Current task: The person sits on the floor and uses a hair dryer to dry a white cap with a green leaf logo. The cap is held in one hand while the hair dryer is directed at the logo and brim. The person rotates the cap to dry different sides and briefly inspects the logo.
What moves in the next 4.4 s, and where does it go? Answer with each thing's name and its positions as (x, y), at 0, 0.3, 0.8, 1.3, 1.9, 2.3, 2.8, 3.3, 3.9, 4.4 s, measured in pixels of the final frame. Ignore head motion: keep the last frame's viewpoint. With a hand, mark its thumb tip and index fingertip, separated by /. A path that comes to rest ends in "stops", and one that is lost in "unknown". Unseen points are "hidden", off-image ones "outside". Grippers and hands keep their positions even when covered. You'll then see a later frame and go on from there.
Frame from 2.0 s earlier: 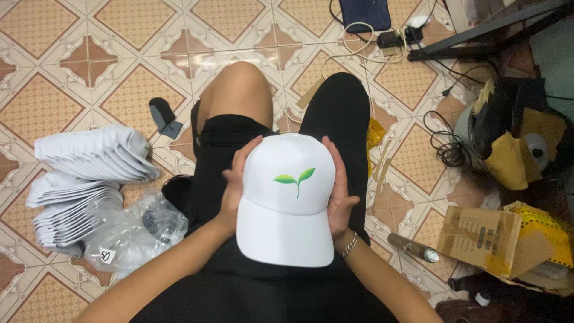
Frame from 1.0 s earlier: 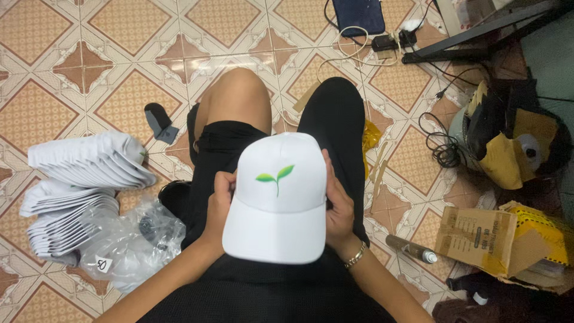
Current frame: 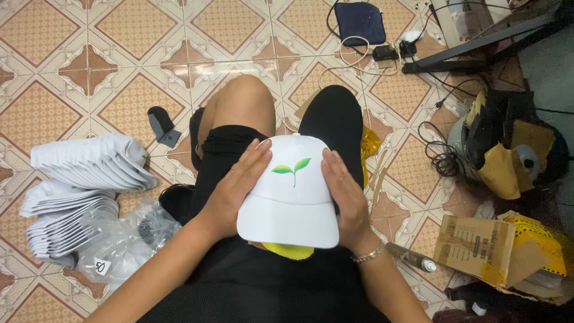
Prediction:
white cap with green leaf logo: (290, 189) (296, 198) (295, 201) (305, 171) (303, 177) (303, 154) (305, 156) (302, 143) (303, 156) (304, 152)
bundle of yellow and green cloths: (289, 250) (299, 263) (298, 246) (298, 229) (290, 206) (285, 192) (295, 187) (305, 182) (312, 197) (305, 194)
left hand: (272, 197)/(270, 152) (282, 218)/(287, 169) (282, 201)/(275, 151) (269, 178)/(267, 166) (277, 217)/(288, 185) (263, 172)/(255, 170) (273, 176)/(263, 174) (266, 171)/(265, 166) (271, 183)/(265, 180) (273, 174)/(258, 157)
right hand: (303, 201)/(323, 157) (302, 217)/(324, 153) (302, 216)/(337, 155) (313, 259)/(323, 239) (274, 222)/(276, 205) (280, 211)/(280, 199) (276, 206)/(280, 193) (275, 212)/(277, 195) (269, 205)/(270, 201) (342, 181)/(353, 156)

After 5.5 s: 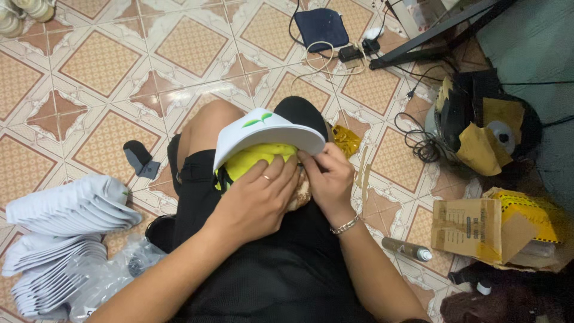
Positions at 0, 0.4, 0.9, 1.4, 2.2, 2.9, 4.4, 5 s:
white cap with green leaf logo: (264, 131) (259, 131) (242, 174) (194, 48) outside outside (180, 2) (180, 2)
bundle of yellow and green cloths: (256, 162) (243, 161) hidden hidden outside outside (143, 21) (142, 20)
white handheld dryer/steamer: hidden hidden hidden hidden (272, 101) (290, 55) outside outside
left hand: (285, 200)/(292, 165) (293, 194)/(289, 173) (182, 201)/(228, 192) (159, 124)/(183, 67) outside (172, 3)/outside (169, 22)/(177, 5) (169, 21)/(178, 4)
right hand: (302, 155)/(305, 150) (301, 161)/(301, 159) (287, 192)/(296, 185) (324, 95)/(334, 77) (273, 115)/(277, 109) (299, 88)/(305, 59) (274, 30)/(290, 8) (306, 18)/(289, 21)

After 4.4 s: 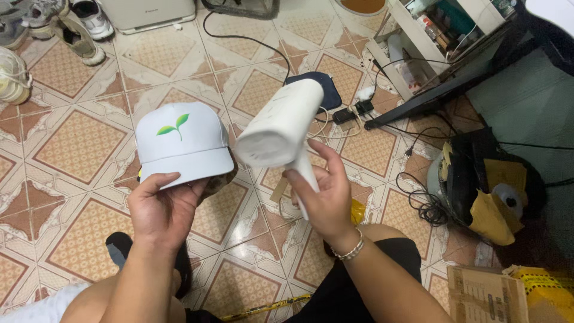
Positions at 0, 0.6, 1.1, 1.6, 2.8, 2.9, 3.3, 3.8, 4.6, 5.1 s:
white cap with green leaf logo: (182, 144) (182, 143) (186, 143) (186, 146) (185, 151) (184, 153) (187, 153) (197, 149) (199, 150) (200, 155)
white handheld dryer/steamer: (285, 131) (314, 123) (318, 118) (323, 114) (301, 136) (298, 138) (305, 130) (292, 146) (283, 146) (274, 158)
left hand: (171, 174)/(177, 141) (171, 172)/(179, 141) (176, 173)/(184, 143) (180, 176)/(187, 147) (181, 179)/(188, 150) (181, 180)/(188, 150) (190, 181)/(198, 155) (199, 186)/(206, 156) (197, 210)/(208, 164) (204, 210)/(214, 173)
right hand: (290, 175)/(304, 144) (325, 161)/(305, 160) (331, 160)/(301, 141) (345, 157)/(305, 141) (278, 186)/(286, 163) (279, 186)/(286, 167) (297, 184)/(292, 162) (281, 186)/(288, 171) (269, 189)/(278, 173) (266, 198)/(273, 182)

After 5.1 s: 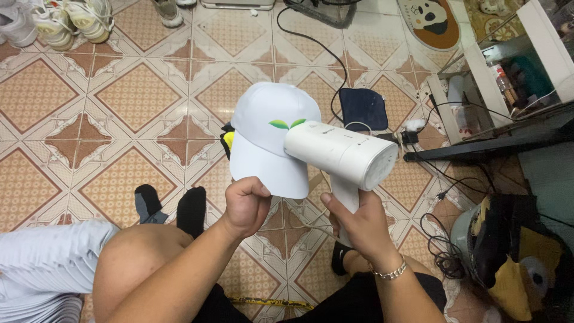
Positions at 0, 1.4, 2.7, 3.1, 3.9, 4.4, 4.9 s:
bundle of yellow and green cloths: (228, 140) (226, 139) (224, 148) (221, 148) (216, 146) (223, 145) (222, 142)
white handheld dryer/steamer: (342, 160) (350, 153) (345, 159) (342, 159) (343, 157) (359, 149) (358, 147)
left hand: (263, 189)/(278, 158) (259, 189)/(273, 156) (251, 186)/(266, 147) (249, 186)/(263, 147) (244, 185)/(261, 145) (249, 187)/(266, 149) (241, 187)/(259, 147)
right hand: (326, 194)/(331, 181) (327, 190)/(335, 182) (327, 196)/(333, 184) (327, 194)/(330, 179) (330, 196)/(334, 176) (339, 186)/(343, 169) (337, 188)/(340, 169)

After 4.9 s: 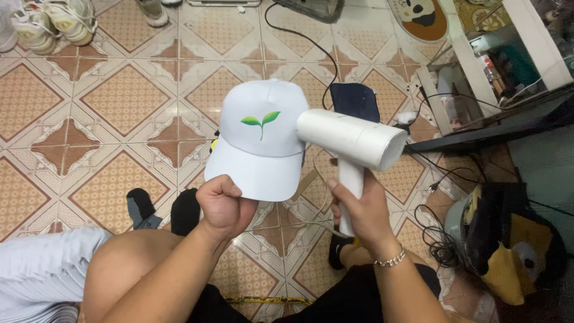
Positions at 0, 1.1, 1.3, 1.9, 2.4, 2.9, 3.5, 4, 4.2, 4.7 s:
white cap with green leaf logo: (260, 139) (257, 142) (256, 140) (254, 135) (257, 135) (272, 132) (270, 134) (269, 128) (271, 134) (275, 132)
bundle of yellow and green cloths: (214, 144) (210, 148) (209, 148) (214, 152) (207, 131) (235, 144) (234, 148) (233, 147) (235, 151) (238, 151)
white handheld dryer/steamer: (351, 146) (324, 166) (335, 157) (335, 159) (391, 150) (349, 160) (335, 159) (321, 163) (335, 155) (326, 166)
left hand: (234, 189)/(252, 149) (257, 193)/(261, 192) (264, 196)/(262, 202) (269, 194)/(276, 198) (223, 158)/(252, 141) (279, 177)/(258, 139) (276, 186)/(279, 147) stops
right hand: (330, 187)/(334, 169) (318, 201)/(326, 190) (321, 199)/(329, 191) (317, 201)/(323, 199) (361, 185)/(370, 175) (337, 199)/(344, 195) (323, 196)/(331, 187) (316, 195)/(325, 184) (319, 198)/(328, 194) (320, 204)/(327, 199)

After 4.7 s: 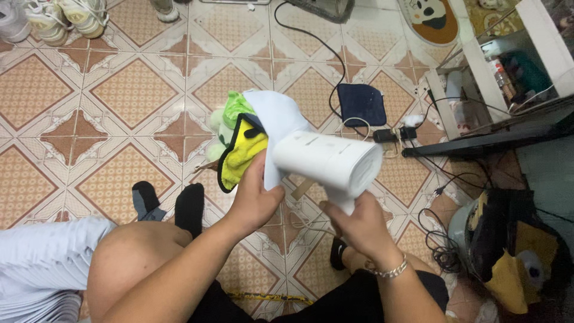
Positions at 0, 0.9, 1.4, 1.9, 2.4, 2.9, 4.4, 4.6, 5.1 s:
white handheld dryer/steamer: (329, 164) (327, 163) (339, 154) (326, 164) (358, 149) (351, 154) (330, 166) (346, 155) (331, 170)
left hand: (277, 188)/(283, 148) (274, 189)/(276, 144) (273, 188)/(272, 142) (274, 188)/(268, 140) (279, 194)/(273, 142) (281, 197)/(278, 144) stops
right hand: (323, 203)/(330, 198) (325, 201)/(331, 187) (325, 197)/(333, 187) (323, 201)/(329, 188) (339, 190)/(343, 174) (339, 192)/(341, 173) (332, 203)/(333, 184) (335, 199)/(338, 182) (335, 207)/(336, 182)

